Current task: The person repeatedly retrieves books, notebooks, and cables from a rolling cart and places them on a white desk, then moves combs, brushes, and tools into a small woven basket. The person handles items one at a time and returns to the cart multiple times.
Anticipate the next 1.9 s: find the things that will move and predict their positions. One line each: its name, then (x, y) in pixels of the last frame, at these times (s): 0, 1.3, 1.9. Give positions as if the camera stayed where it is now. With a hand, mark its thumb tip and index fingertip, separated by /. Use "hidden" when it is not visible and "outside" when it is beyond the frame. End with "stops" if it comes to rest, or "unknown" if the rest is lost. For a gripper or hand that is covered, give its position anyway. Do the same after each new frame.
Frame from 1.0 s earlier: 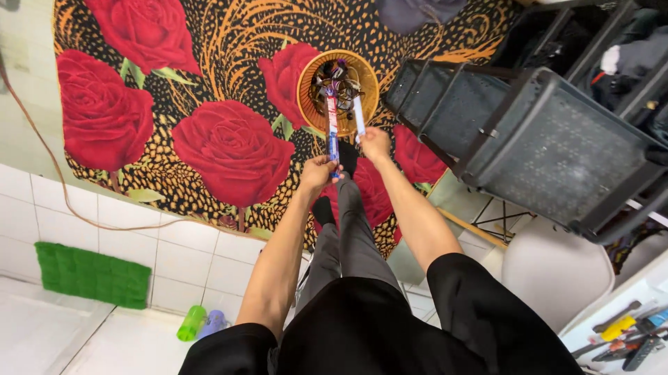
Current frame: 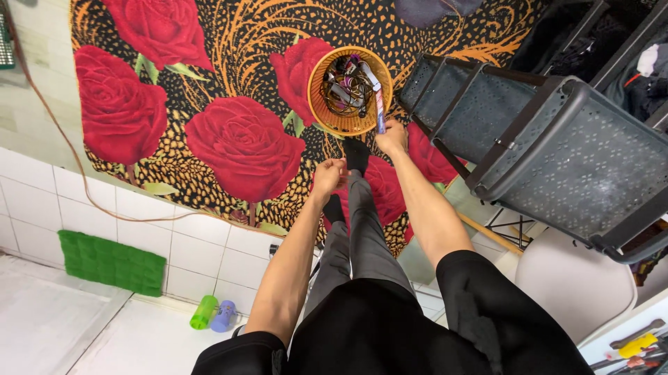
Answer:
blue and white toothbrush package: (380, 108) (344, 101) (344, 101)
left hand: (342, 160)/(343, 166) (352, 185)/(369, 182) (505, 280)/(507, 277)
right hand: (380, 134)/(382, 127) (394, 201)/(409, 181) (520, 302)/(535, 286)

